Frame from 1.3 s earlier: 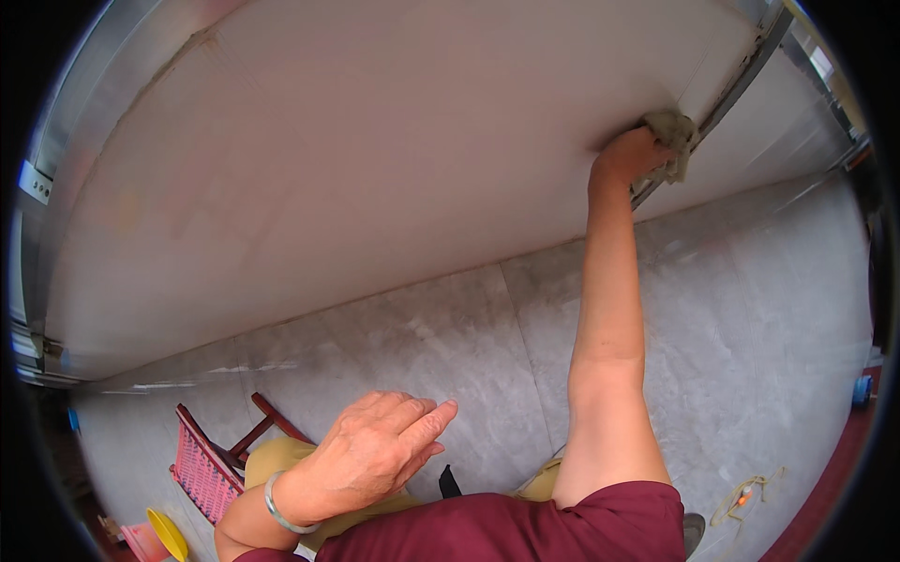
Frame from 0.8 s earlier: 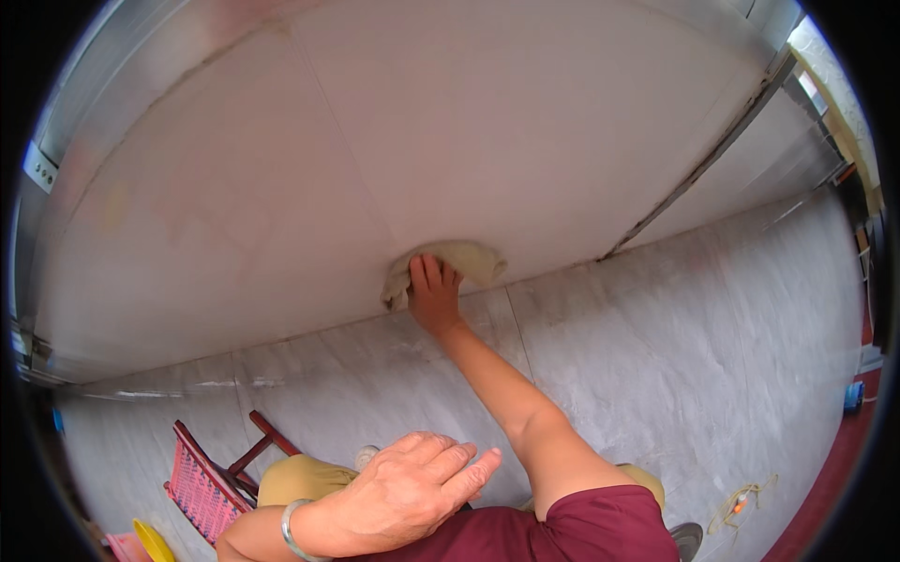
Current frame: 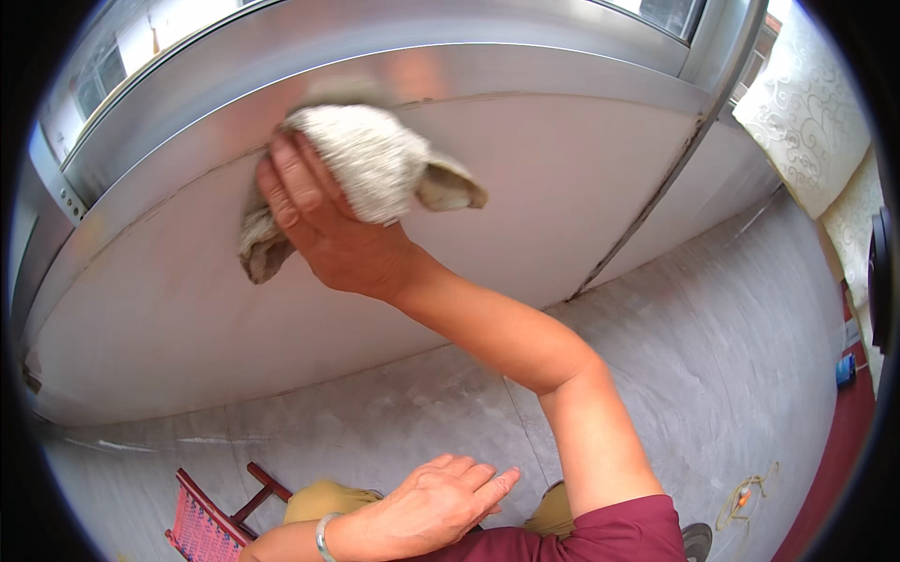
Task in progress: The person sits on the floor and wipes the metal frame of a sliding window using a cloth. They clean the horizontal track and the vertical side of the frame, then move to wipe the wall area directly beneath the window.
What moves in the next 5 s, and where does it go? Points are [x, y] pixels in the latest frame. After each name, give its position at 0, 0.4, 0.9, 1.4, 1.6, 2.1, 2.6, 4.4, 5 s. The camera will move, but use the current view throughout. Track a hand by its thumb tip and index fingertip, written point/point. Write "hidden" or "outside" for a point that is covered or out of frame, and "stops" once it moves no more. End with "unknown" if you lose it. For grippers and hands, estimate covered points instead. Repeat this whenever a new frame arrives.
gray-green cleaning cloth: [359, 171] [554, 135] [655, 163] [533, 312] [540, 303] [556, 168] [409, 309] [425, 227] [457, 188]
left hand: [490, 508]/[512, 474] [479, 468]/[493, 438] [469, 477]/[484, 445] [482, 500]/[497, 467] [477, 511]/[492, 479] [487, 530]/[513, 499] [495, 519]/[512, 490] [492, 510]/[506, 481] [504, 308]/[496, 276]
right hand: [308, 206]/[280, 160] [515, 162]/[497, 128] [640, 157]/[662, 138] [520, 299]/[511, 298] [529, 290]/[520, 285] [508, 165]/[566, 132] [385, 327]/[372, 309] [413, 248]/[388, 226] [412, 206]/[435, 153]

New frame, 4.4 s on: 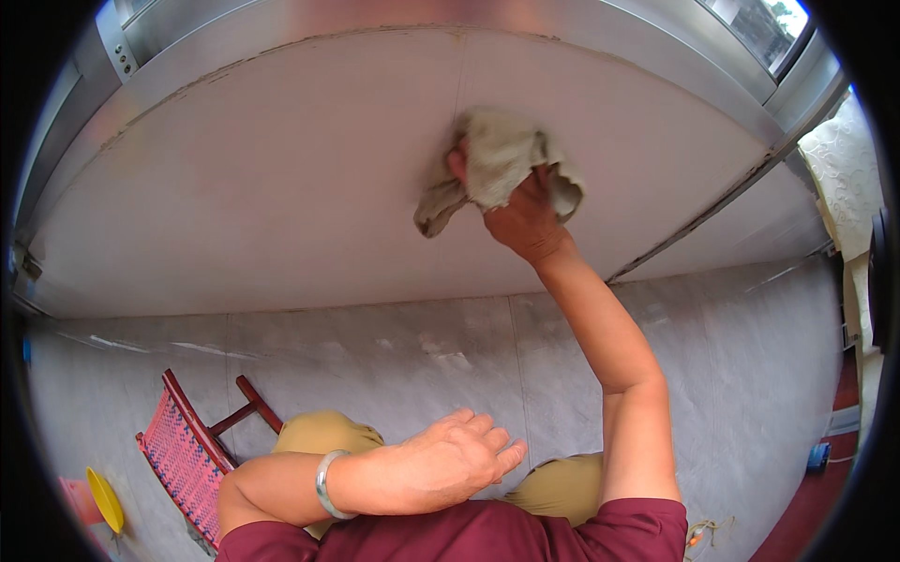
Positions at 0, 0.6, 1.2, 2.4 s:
gray-green cleaning cloth: [498, 169] [548, 137] [545, 135] [134, 167]
left hand: [490, 472]/[512, 445] [584, 256]/[586, 223] [592, 171]/[599, 125] [163, 149]/[119, 139]
right hand: [478, 187]/[463, 157] [497, 142]/[538, 96] [613, 206]/[611, 193] [567, 1]/outside

